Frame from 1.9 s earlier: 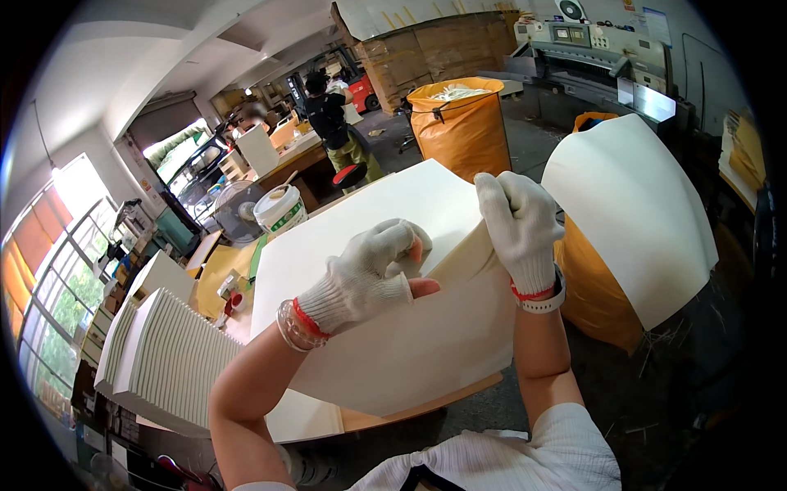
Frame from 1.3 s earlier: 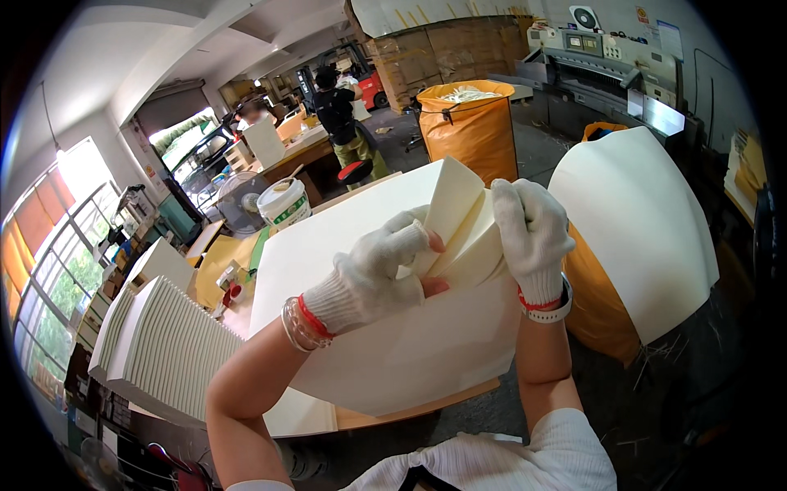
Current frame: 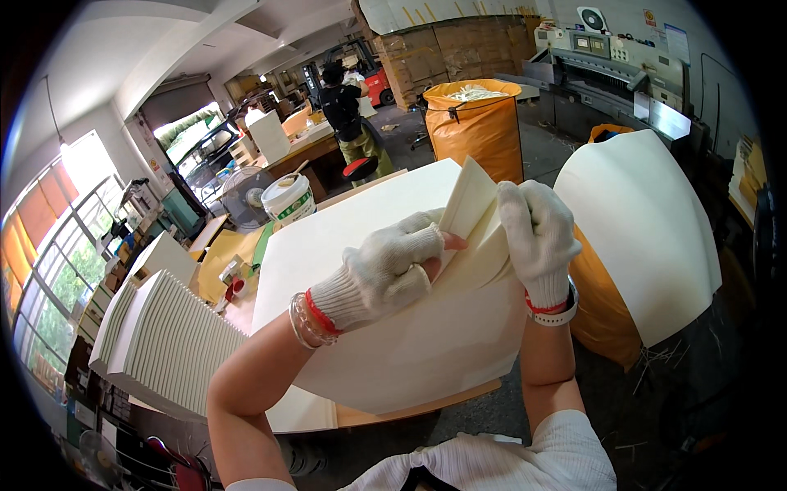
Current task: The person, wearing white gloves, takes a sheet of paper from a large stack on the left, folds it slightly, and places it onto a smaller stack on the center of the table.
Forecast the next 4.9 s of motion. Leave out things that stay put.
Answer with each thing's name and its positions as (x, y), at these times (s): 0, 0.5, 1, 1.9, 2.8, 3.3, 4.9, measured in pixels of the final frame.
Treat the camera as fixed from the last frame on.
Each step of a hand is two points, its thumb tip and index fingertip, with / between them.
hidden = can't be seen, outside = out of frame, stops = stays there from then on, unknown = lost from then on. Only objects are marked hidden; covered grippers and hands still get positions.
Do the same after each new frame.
batch of white paper sheets: (363, 227) (364, 227) (364, 227) (363, 228) (364, 227) (366, 227) (203, 334)
left hand: (421, 280)/(431, 264) (438, 275)/(446, 252) (440, 269)/(456, 252) (423, 274)/(448, 248) (444, 280)/(451, 258) (438, 285)/(453, 258) (242, 354)/(218, 348)
right hand: (503, 197)/(501, 192) (504, 208)/(504, 187) (502, 205)/(506, 187) (501, 208)/(501, 191) (504, 203)/(505, 199) (509, 200)/(510, 205) (290, 406)/(287, 375)

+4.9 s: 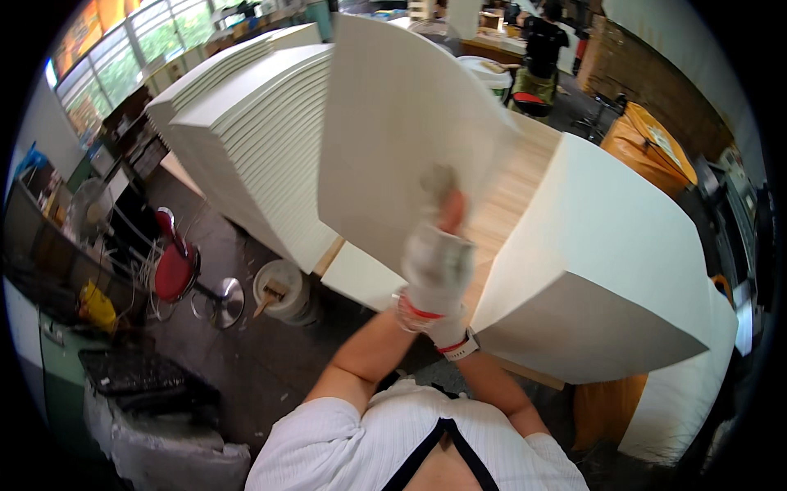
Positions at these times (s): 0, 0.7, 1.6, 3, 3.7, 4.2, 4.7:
batch of white paper sheets: (400, 147) (401, 246) (398, 249) (419, 297) stops
batch of white paper sheets: (621, 233) (621, 233) (621, 233) (621, 233) (642, 211) stops
left hand: (444, 208)/(425, 181) (332, 292)/(337, 283) (324, 289)/(331, 283) (592, 264)/(631, 254) (672, 300)/(676, 292) (670, 307)/(679, 292) (671, 313)/(691, 298)
right hand: (409, 284)/(429, 250) (408, 329)/(423, 306) (410, 330)/(420, 313) (703, 337)/(698, 337) (710, 299)/(718, 290) stops

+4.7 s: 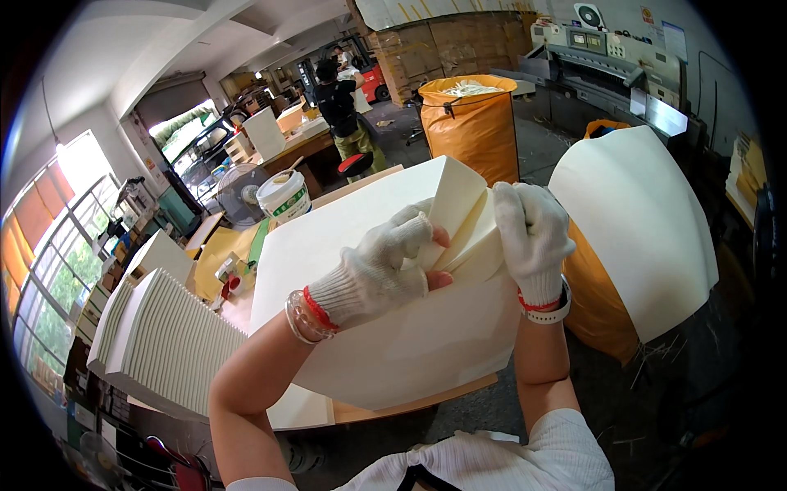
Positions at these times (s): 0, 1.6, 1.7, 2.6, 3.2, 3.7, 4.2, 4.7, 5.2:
batch of white paper sheets: (363, 223) (360, 227) (360, 227) (360, 227) (359, 226) (359, 225) (357, 228) (346, 239) (190, 229)
left hand: (441, 280)/(446, 245) (442, 274)/(463, 242) (441, 275)/(465, 242) (439, 280)/(458, 253) (431, 265)/(464, 243) (442, 276)/(460, 251) (443, 276)/(456, 247) (426, 259)/(432, 220) (108, 239)/(105, 230)
right hand: (497, 207)/(496, 188) (500, 203)/(500, 190) (501, 203)/(501, 190) (496, 202)/(498, 194) (499, 207)/(498, 184) (499, 204)/(498, 194) (505, 203)/(504, 196) (442, 289)/(436, 264) (274, 366)/(262, 352)

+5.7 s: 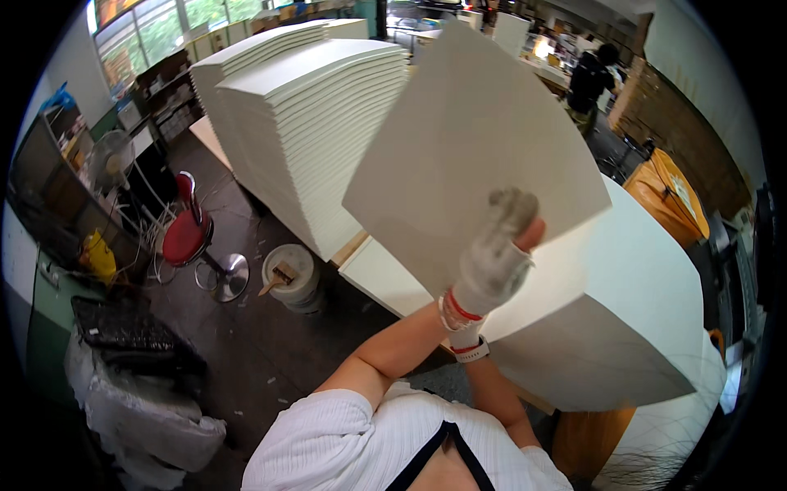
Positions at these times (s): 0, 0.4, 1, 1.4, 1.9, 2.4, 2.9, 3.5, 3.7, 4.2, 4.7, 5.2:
batch of white paper sheets: (473, 160) (424, 251) (417, 256) (415, 256) (375, 274) stops
batch of white paper sheets: (646, 270) (646, 270) (646, 270) (646, 270) (646, 270) (646, 270) (657, 256) stops
left hand: (527, 241)/(531, 223) (362, 260)/(366, 248) (336, 278)/(345, 268) (339, 280)/(342, 271) (383, 245)/(391, 224) (661, 341)/(676, 335) (670, 338)/(671, 332) (663, 340)/(675, 338) (667, 344)/(684, 345) stops
right hand: (442, 289)/(462, 268) (432, 301)/(441, 290) (414, 329)/(427, 310) (413, 330)/(426, 310) (546, 383)/(548, 370) (689, 370)/(695, 364) (706, 341)/(713, 335) stops

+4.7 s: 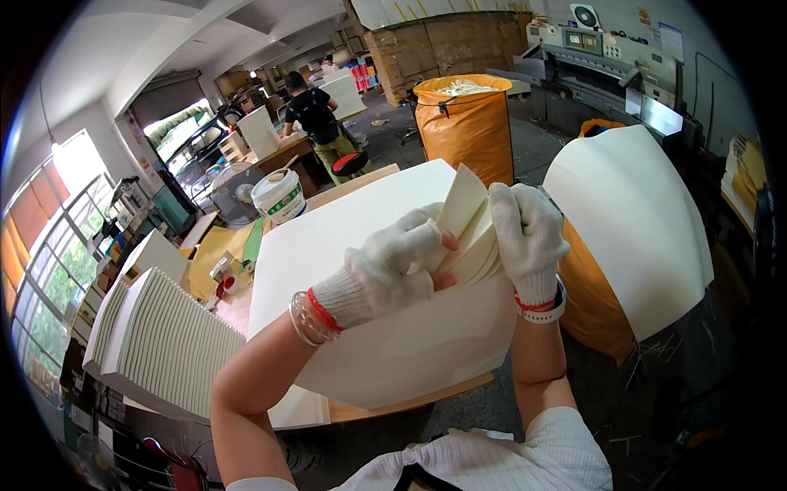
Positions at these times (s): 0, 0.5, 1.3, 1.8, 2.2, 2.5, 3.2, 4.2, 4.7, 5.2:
batch of white paper sheets: (359, 225) (358, 225) (358, 225) (359, 225) (359, 225) (359, 225) (351, 237) (125, 329) (251, 375) (250, 381)
left hand: (435, 270)/(450, 252) (434, 273)/(449, 253) (436, 270)/(461, 240) (436, 274)/(447, 252) (438, 276)/(447, 252) (436, 279)/(449, 256) (436, 275)/(452, 233) (168, 335)/(143, 334) (274, 397)/(264, 384) (273, 433)/(270, 421)
right hand: (493, 206)/(495, 185) (494, 205)/(492, 188) (497, 203)/(495, 193) (495, 204)/(494, 195) (495, 203)/(494, 195) (498, 193)/(508, 217) (457, 268)/(461, 261) (261, 395)/(248, 359) (324, 395)/(331, 381) (334, 424)/(332, 405)

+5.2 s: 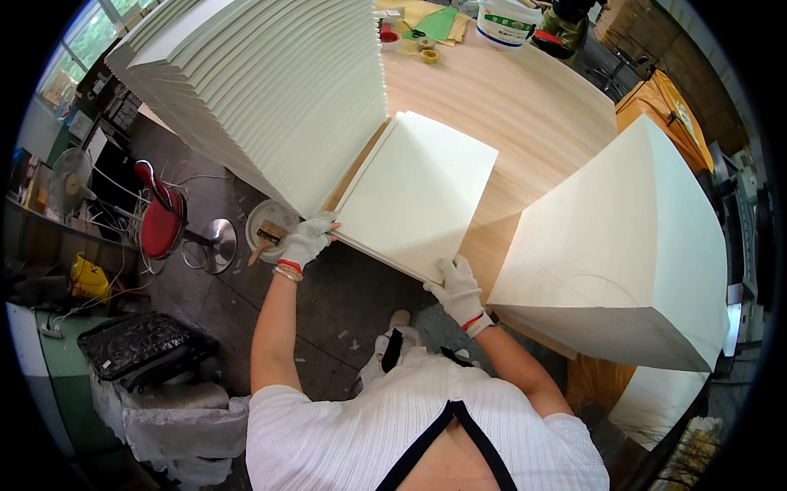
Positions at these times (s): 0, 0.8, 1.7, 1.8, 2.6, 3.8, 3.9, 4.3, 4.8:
batch of white paper sheets: (418, 193) (612, 378) stops
left hand: (328, 236)/(336, 221) (331, 226)/(335, 202) (702, 322)/(703, 319) (703, 324)/(703, 321) (693, 333)/(712, 329) (699, 324)/(709, 328) (699, 324)/(710, 326) (699, 331)/(710, 335) (696, 327)/(712, 328)
right hand: (427, 285)/(441, 264) (504, 337)/(505, 320) (729, 327)/(727, 330) stops

